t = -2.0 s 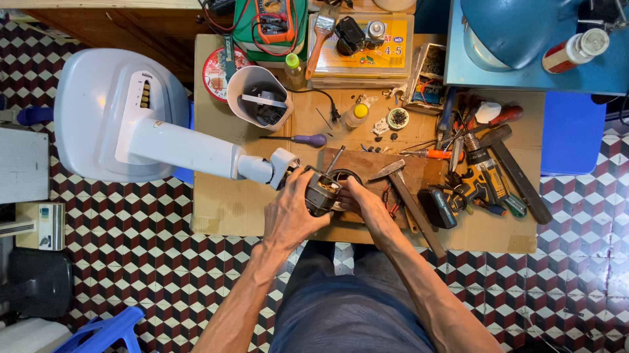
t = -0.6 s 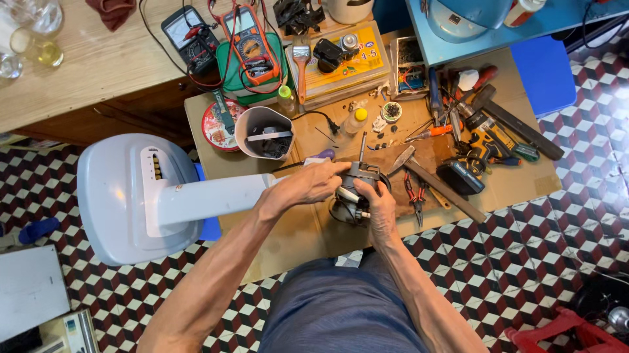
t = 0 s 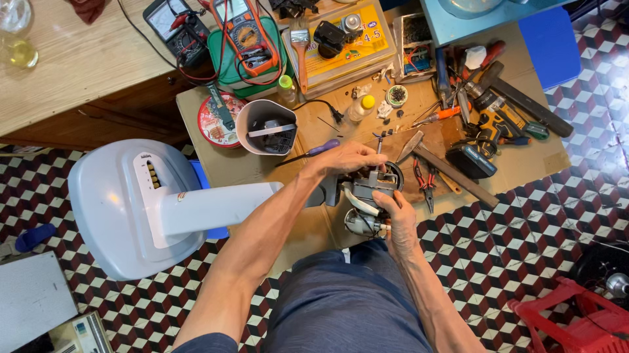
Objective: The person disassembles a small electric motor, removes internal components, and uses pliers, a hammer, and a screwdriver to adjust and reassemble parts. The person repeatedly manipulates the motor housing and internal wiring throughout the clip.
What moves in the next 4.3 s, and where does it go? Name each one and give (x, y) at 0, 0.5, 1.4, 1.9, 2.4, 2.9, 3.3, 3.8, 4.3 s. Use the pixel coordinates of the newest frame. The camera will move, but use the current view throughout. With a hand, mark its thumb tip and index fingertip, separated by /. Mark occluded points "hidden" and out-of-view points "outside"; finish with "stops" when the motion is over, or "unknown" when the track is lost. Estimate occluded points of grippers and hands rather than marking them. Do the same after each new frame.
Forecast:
left hand: (383, 160)/(380, 172) (378, 176)/(375, 172) (382, 187)/(375, 177) (382, 187)/(374, 176) (383, 184)/(375, 173) (386, 175)/(370, 171) (384, 174)/(365, 170) (374, 186)/(370, 168) (376, 185)/(374, 145)
right hand: (380, 195)/(375, 188) (369, 201)/(369, 190) stops

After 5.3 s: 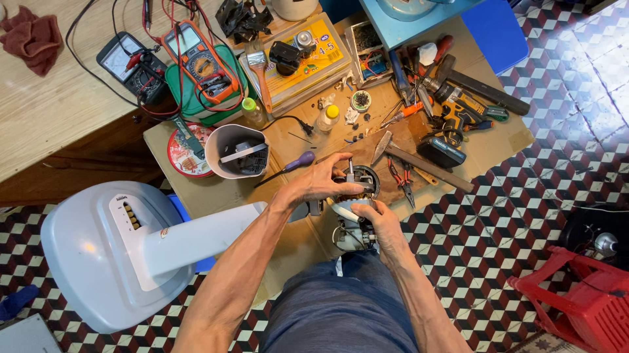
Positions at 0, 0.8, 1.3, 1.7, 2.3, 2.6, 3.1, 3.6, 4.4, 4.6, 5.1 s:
grey metal fan motor with shaft: (351, 206) (351, 206) (358, 202) (358, 201) (351, 210) (347, 208) (346, 207) (348, 204) (355, 193) stops
white fan stand with base: (163, 248) (163, 250) (167, 237) (166, 239) (160, 245) (161, 248) (162, 250) (167, 249) (175, 244) (177, 245) (182, 244)
left hand: (358, 192)/(348, 156) (356, 194)/(347, 157) (351, 170)/(355, 157) (352, 171)/(358, 158) (343, 197)/(344, 172) (340, 201)/(343, 185) (340, 173)/(342, 168) (348, 173)/(342, 182) (352, 150)/(349, 168) (352, 151)/(348, 169) (345, 164)/(343, 153)
right hand: (357, 207)/(355, 205) (352, 211)/(357, 207) (364, 207)/(360, 206) (367, 201)/(361, 204) (355, 215)/(357, 204) (355, 211)/(349, 204) (357, 207)/(351, 201) (356, 203)/(353, 192) (365, 189)/(360, 183) stops

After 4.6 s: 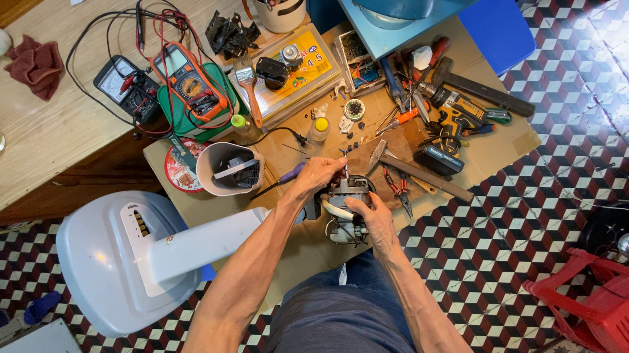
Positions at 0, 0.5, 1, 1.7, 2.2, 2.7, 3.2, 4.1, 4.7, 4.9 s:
grey metal fan motor with shaft: (347, 202) (349, 199) (362, 197) (348, 198) (360, 193) (355, 188) (354, 192) (305, 202) (309, 200) (312, 202)
white fan stand with base: (170, 255) (173, 255) (166, 244) (160, 252) (190, 247) (189, 245) (187, 237) (169, 247) (159, 256) (158, 260)
small wooden-handled hammer: (417, 173) (417, 173) (417, 173) (417, 173) (413, 170) (400, 169) stops
red-handled pliers: (399, 192) (399, 192) (399, 192) (403, 195) (406, 197) (402, 207) stops
white cloth scrap: hidden hidden hidden hidden hidden hidden hidden (347, 204) (354, 192) (357, 188)
left hand: (345, 159)/(343, 176) (335, 174)/(336, 162) (377, 233)/(349, 172) (358, 214)/(333, 177) (389, 198)/(329, 186) (386, 186)/(334, 177) (384, 189)/(341, 180) (331, 197)/(279, 189) (336, 198)/(282, 190) (337, 198)/(285, 191)
right hand: (351, 201)/(351, 196) (353, 199)/(352, 196) (367, 193)/(364, 196) (364, 191)/(363, 195) (390, 175)/(385, 166) (384, 190)/(369, 178) (386, 190)/(371, 182) (357, 210)/(352, 207) (356, 212)/(345, 204) (355, 208)/(345, 203)

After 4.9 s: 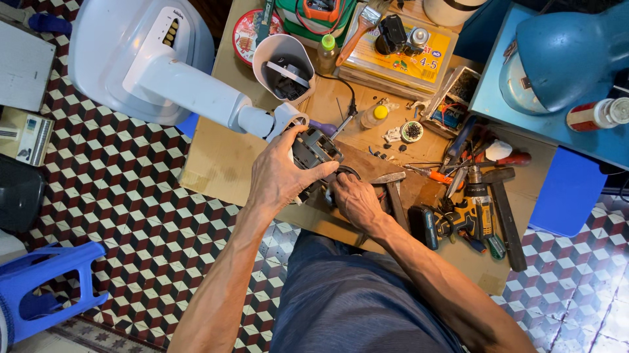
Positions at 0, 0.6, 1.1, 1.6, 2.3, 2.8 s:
grey metal fan motor with shaft: (314, 154) (316, 157) (319, 162) (320, 166) stops
white fan stand with base: (171, 79) (172, 80) (186, 81) (192, 79) (186, 79) (176, 80)
white cloth scrap: (355, 177) (370, 173) (442, 153) stops
left hand: (334, 169)/(304, 128) (335, 175)/(307, 132) (338, 179)/(309, 136) (340, 182)/(310, 140) (338, 185)/(309, 144) (337, 186)/(310, 146)
right hand: (339, 197)/(336, 187) (379, 183)/(379, 187) (383, 180)/(380, 174) (345, 198)/(353, 204) (336, 193)/(341, 194) (332, 204)/(346, 197)

